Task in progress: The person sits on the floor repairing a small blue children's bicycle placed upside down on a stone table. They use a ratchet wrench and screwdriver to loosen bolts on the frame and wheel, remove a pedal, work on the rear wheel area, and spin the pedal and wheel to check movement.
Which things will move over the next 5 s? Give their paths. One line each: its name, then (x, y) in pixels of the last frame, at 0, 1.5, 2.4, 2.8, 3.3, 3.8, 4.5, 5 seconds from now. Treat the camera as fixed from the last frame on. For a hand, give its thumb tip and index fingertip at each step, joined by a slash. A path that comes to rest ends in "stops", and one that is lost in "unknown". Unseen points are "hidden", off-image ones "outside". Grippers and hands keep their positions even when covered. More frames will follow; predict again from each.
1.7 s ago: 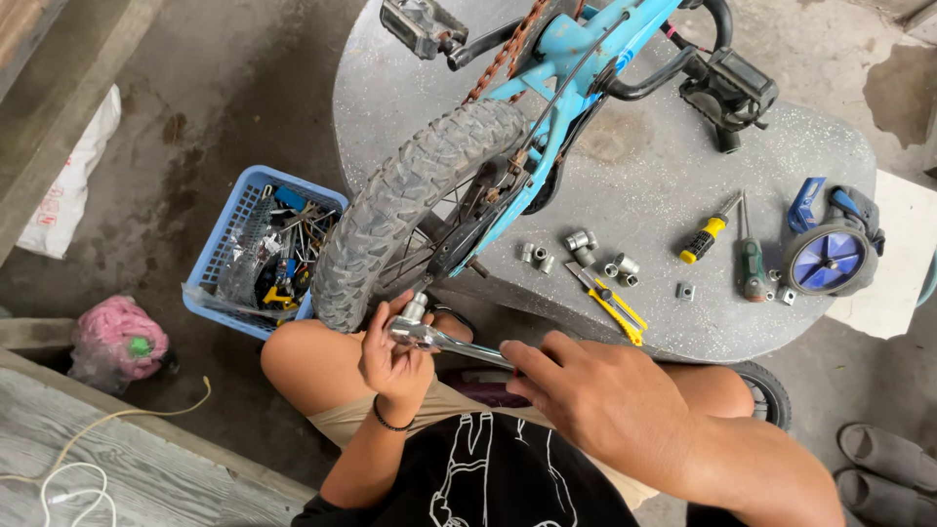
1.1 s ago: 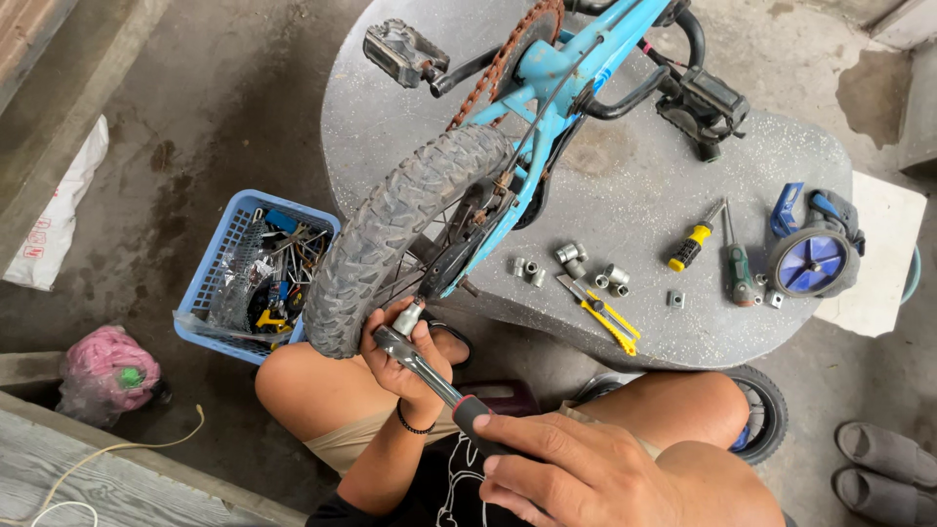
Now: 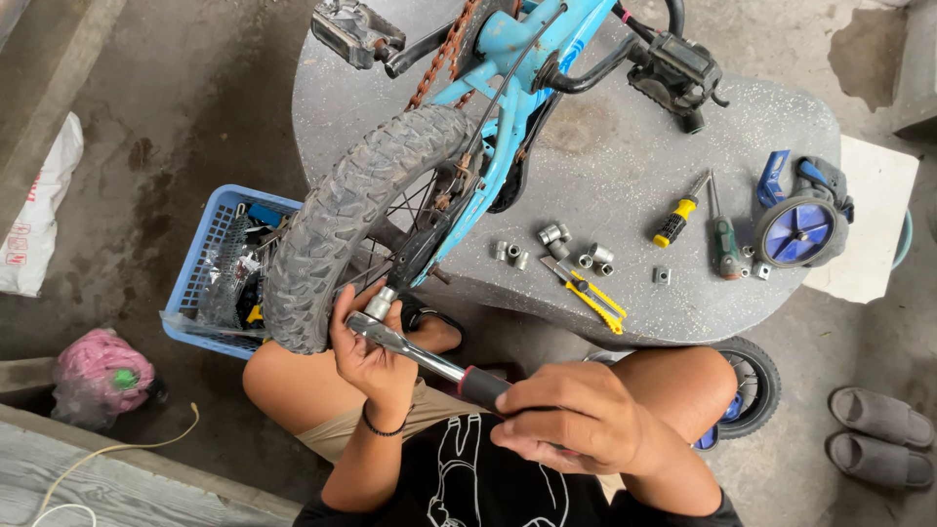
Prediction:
ratchet wrench with black and red handle: (451, 372) (443, 372) (439, 364) (408, 333) (415, 324) (449, 356) (458, 364) (534, 403)
left hand: (396, 305)/(348, 289) (351, 324)/(356, 283) (360, 343)/(359, 313) (356, 329)/(365, 300) (355, 320)/(360, 284) (354, 322)/(362, 286) (356, 321)/(364, 287) (394, 374)/(391, 342)
right hand: (500, 439)/(510, 422) (490, 436)/(507, 418) (498, 418)/(469, 375) (457, 401)/(426, 365) (431, 371)/(441, 345) (501, 411)/(519, 400) (509, 417)/(530, 407) (625, 406)/(626, 402)

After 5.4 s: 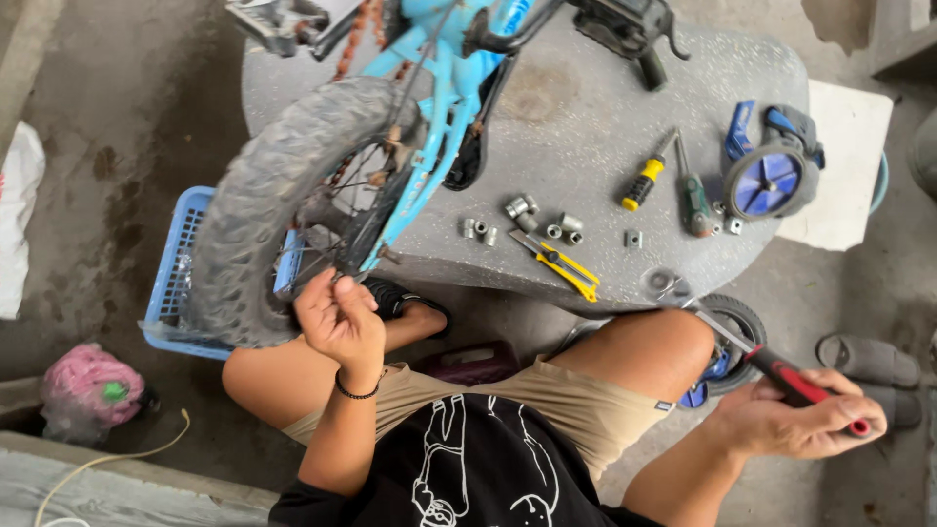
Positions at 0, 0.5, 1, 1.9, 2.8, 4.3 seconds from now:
small blue children's bicycle: (435, 53) (435, 53) (435, 53) (436, 59) (436, 61) (427, 79)
ratchet wrench with black and red handle: (753, 354) (704, 284) (641, 172) (554, 141) stops
left hand: (344, 280)/(328, 271) (338, 290)/(319, 275) (366, 362)/(353, 361) (300, 331)/(240, 311) (400, 344)/(392, 324) (502, 200)/(514, 139)
right hand: (861, 402)/(842, 399) (784, 309)/(751, 305) (708, 191)/(677, 182) (581, 173)/(568, 161) (630, 126)/(633, 119) (637, 79)/(671, 48)

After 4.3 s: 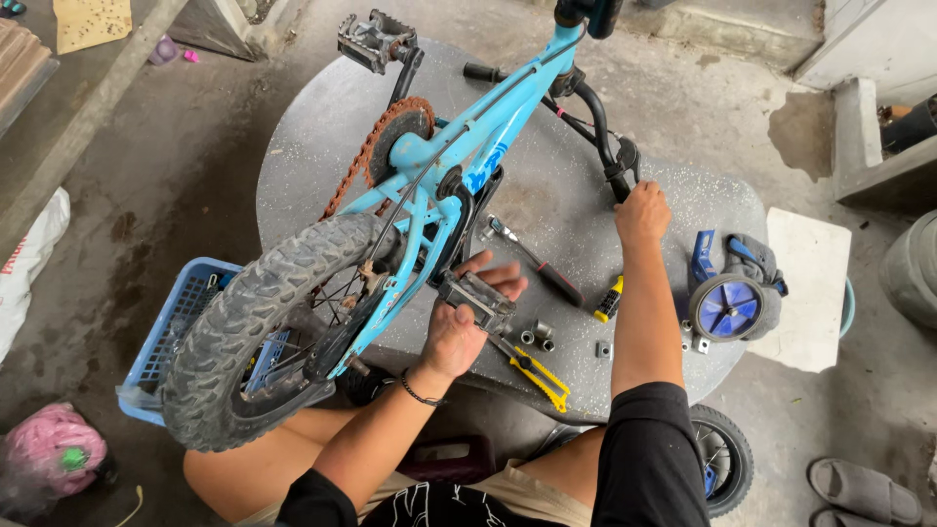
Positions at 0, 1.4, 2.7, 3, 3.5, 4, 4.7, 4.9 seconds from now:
small blue children's bicycle: (419, 193) (424, 201) (422, 195) (438, 189) (442, 197) (440, 198) (401, 165) (400, 163)
left hand: (464, 318)/(484, 258) (568, 187)/(557, 196) (476, 396)/(471, 370) (396, 353)/(392, 346) (373, 350)/(368, 329) (358, 342)/(370, 330) (121, 284)/(64, 264) (258, 309)/(240, 313)
right hand: (611, 201)/(640, 179) (608, 204)/(648, 165) (459, 307)/(482, 242) (547, 183)/(563, 185) (495, 283)/(519, 259) (535, 234)/(562, 218) (411, 275)/(443, 259) (392, 286)/(423, 266)

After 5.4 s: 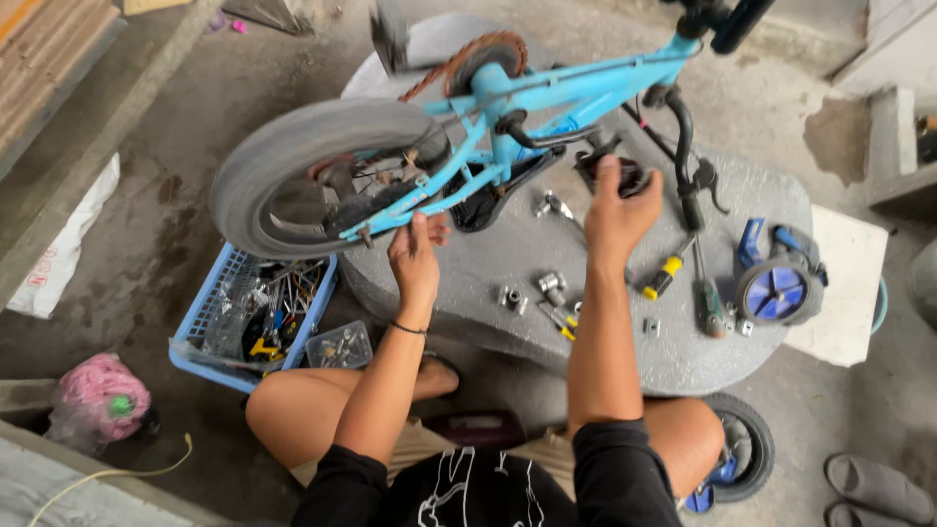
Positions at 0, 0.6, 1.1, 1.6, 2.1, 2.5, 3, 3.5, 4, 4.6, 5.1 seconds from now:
small blue children's bicycle: (483, 132) (479, 130) (499, 140) (511, 135) (519, 137) (510, 133) (528, 117) (493, 147) (492, 136) (495, 152) (515, 155)
left hand: (417, 209)/(435, 209) (420, 216)/(429, 209) (443, 223)/(448, 209) (450, 222)/(455, 209) (453, 222)/(457, 208) (448, 220)/(453, 210) (457, 204)/(461, 197) (416, 213)/(417, 200) (414, 207)/(417, 199) (410, 216)/(417, 209) (425, 247)/(417, 238)
right hand: (614, 160)/(623, 178) (542, 171)/(566, 177) (595, 196)/(625, 204) (535, 221)/(570, 218) (541, 222)/(568, 224) (525, 208)/(553, 209) (552, 218)/(579, 223) (555, 258)/(581, 249) (686, 295)/(728, 286) (663, 315)/(707, 318) (671, 310)/(736, 307)

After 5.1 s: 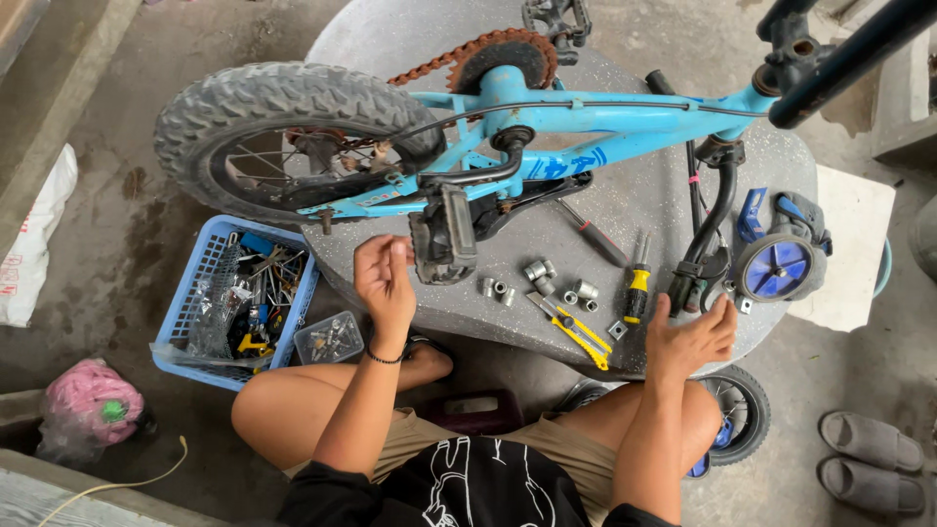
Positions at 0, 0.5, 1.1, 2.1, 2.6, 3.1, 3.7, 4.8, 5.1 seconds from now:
left hand: (396, 244)/(387, 235) (404, 228)/(403, 216) (409, 197)/(415, 192) (416, 199)/(420, 193) (410, 197)/(416, 195) (408, 200)/(414, 196) (408, 204)/(416, 200) (403, 198)/(409, 194) (402, 200)/(408, 196)
right hand: (663, 293)/(732, 289) (479, 296)/(540, 245) (574, 220)/(578, 217) (609, 175)/(619, 174) (776, 326)/(831, 319) (650, 292)/(718, 290) (650, 292)/(702, 296) (693, 298)/(696, 303) (723, 303)/(727, 300)

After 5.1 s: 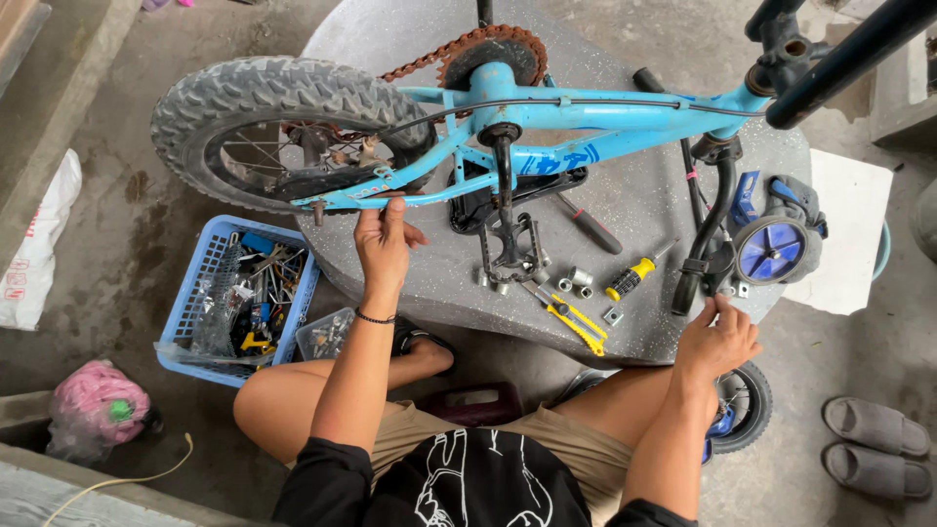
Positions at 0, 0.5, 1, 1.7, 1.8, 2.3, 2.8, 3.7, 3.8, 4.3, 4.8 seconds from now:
left hand: (395, 201)/(401, 196) (393, 202)/(399, 198) (397, 203)/(403, 200) (397, 201)/(405, 197) (398, 201)/(405, 196) (398, 200)/(406, 198) (398, 201)/(407, 198) (351, 156)/(344, 132) (353, 157)/(331, 137) (355, 155)/(338, 146) (362, 161)/(346, 146)
right hand: (718, 295)/(722, 291) (652, 289)/(735, 286) (667, 291)/(718, 292) (668, 290)/(731, 291) (667, 288)/(732, 292) (666, 291)/(730, 292) (674, 292)/(725, 291) (391, 142)/(382, 127) (396, 147)/(389, 132) (396, 156)/(372, 126) (400, 145)/(404, 140)

